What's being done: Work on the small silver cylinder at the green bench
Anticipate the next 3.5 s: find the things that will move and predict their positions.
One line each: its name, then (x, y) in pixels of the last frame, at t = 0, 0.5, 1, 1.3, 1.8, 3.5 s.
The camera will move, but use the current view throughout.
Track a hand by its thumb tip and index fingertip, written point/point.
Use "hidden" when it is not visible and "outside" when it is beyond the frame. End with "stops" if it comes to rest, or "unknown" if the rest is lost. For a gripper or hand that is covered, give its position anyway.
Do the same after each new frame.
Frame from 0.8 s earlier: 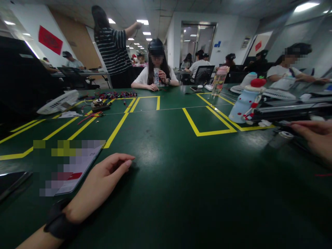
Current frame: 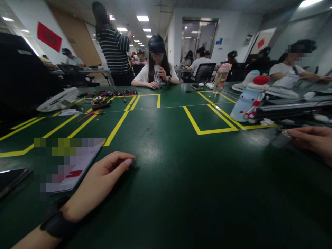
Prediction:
small silver cylinder: (281, 140) (282, 138) (237, 137) (178, 163) (179, 161) (291, 136)
tiny dark metal ring: hidden hidden hidden hidden (179, 156) (176, 166)
left hand: (133, 161)/(134, 158) (132, 161)/(134, 158) (134, 162)/(135, 160) (134, 163)/(137, 160) (163, 157)/(169, 152) (131, 159)/(134, 161)
right hand: (289, 135)/(288, 132) (279, 141)/(290, 135) (238, 144)/(241, 131) (179, 171)/(178, 154) (180, 173)/(176, 156) (277, 137)/(288, 131)

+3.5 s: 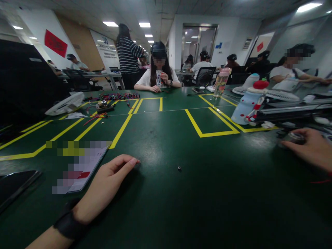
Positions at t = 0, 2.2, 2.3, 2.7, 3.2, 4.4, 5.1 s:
small silver cylinder: (292, 139) (286, 141) (286, 141) (290, 139) (196, 159) (200, 158) (281, 139)
left hand: (137, 161)/(139, 163) (138, 163)/(139, 164) (139, 162)/(139, 164) (137, 163)/(138, 164) (139, 163)/(140, 165) (176, 163)/(175, 160) (136, 158)/(138, 161)

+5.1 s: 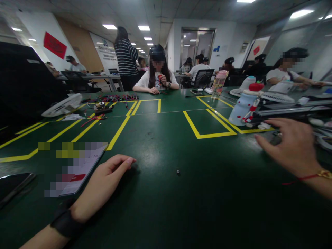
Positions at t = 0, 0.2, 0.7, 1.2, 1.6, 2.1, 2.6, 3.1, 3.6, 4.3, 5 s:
small silver cylinder: (276, 139) (276, 139) (276, 139) (276, 139) (276, 139) (276, 139) (279, 140) (207, 155) (185, 164) (186, 165) (188, 164)
left hand: (132, 160)/(134, 163) (133, 162)/(134, 163) (134, 163)/(134, 165) (133, 164)/(134, 165) (134, 165)/(135, 165) (134, 164)/(135, 166) (134, 165)/(134, 166) (135, 165)/(136, 166) (142, 166)/(145, 163) (182, 153)/(184, 157) (181, 170)/(181, 171)
right hand: (253, 139)/(259, 127) (190, 172)/(187, 158) (272, 129)/(274, 126) (287, 132)/(293, 132) (283, 133)/(293, 132) (284, 135)/(293, 134) (277, 142)/(289, 137) (214, 157)/(214, 145) (189, 173)/(186, 159) (185, 176)/(185, 155) (187, 174)/(185, 157)

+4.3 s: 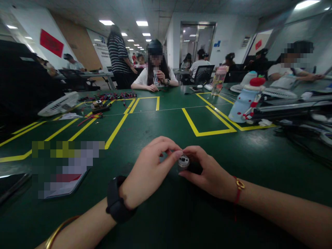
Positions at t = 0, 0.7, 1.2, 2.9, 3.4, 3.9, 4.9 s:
small silver cylinder: (183, 164) (185, 163) (258, 136) (282, 141) (282, 141) (246, 150) (181, 165)
left hand: (179, 152)/(181, 156) (179, 169)/(179, 170) (137, 160)/(139, 160) (127, 163)/(130, 164) (128, 163)/(131, 165) (128, 163)/(131, 165) (138, 164)/(141, 163)
right hand: (183, 175)/(182, 154) (185, 174)/(182, 155) (251, 140)/(255, 127) unknown

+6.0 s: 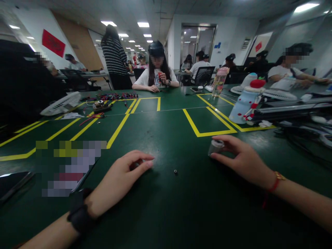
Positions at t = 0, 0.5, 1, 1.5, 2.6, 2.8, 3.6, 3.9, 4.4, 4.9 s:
small silver cylinder: (215, 148) (274, 143) (274, 143) (274, 143) (274, 143) (274, 143) (179, 167) (180, 166) (183, 165) (270, 139)
left hand: (152, 163)/(154, 160) (126, 160)/(131, 161) (126, 160)/(131, 163) (125, 162)/(130, 164) (126, 162)/(131, 165) (126, 163)/(131, 165) (133, 165)/(136, 164) (177, 162)/(184, 159) (176, 171)/(180, 171) (127, 161)/(129, 162)
right hand: (215, 156)/(215, 139) (252, 144)/(260, 126) (199, 152)/(196, 151) (285, 136)/(295, 135) unknown

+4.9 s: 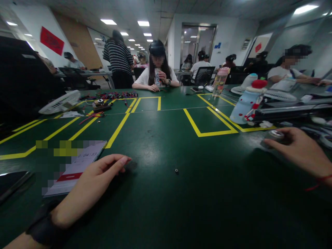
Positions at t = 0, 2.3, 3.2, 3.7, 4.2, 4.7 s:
small silver cylinder: (272, 140) hidden (174, 173) (184, 173) (183, 182) (170, 170)
left hand: (128, 160)/(130, 161) (131, 163)/(133, 159) (163, 176)/(174, 160) (184, 182)/(184, 168) (181, 187)/(181, 174) (174, 168)/(174, 178)

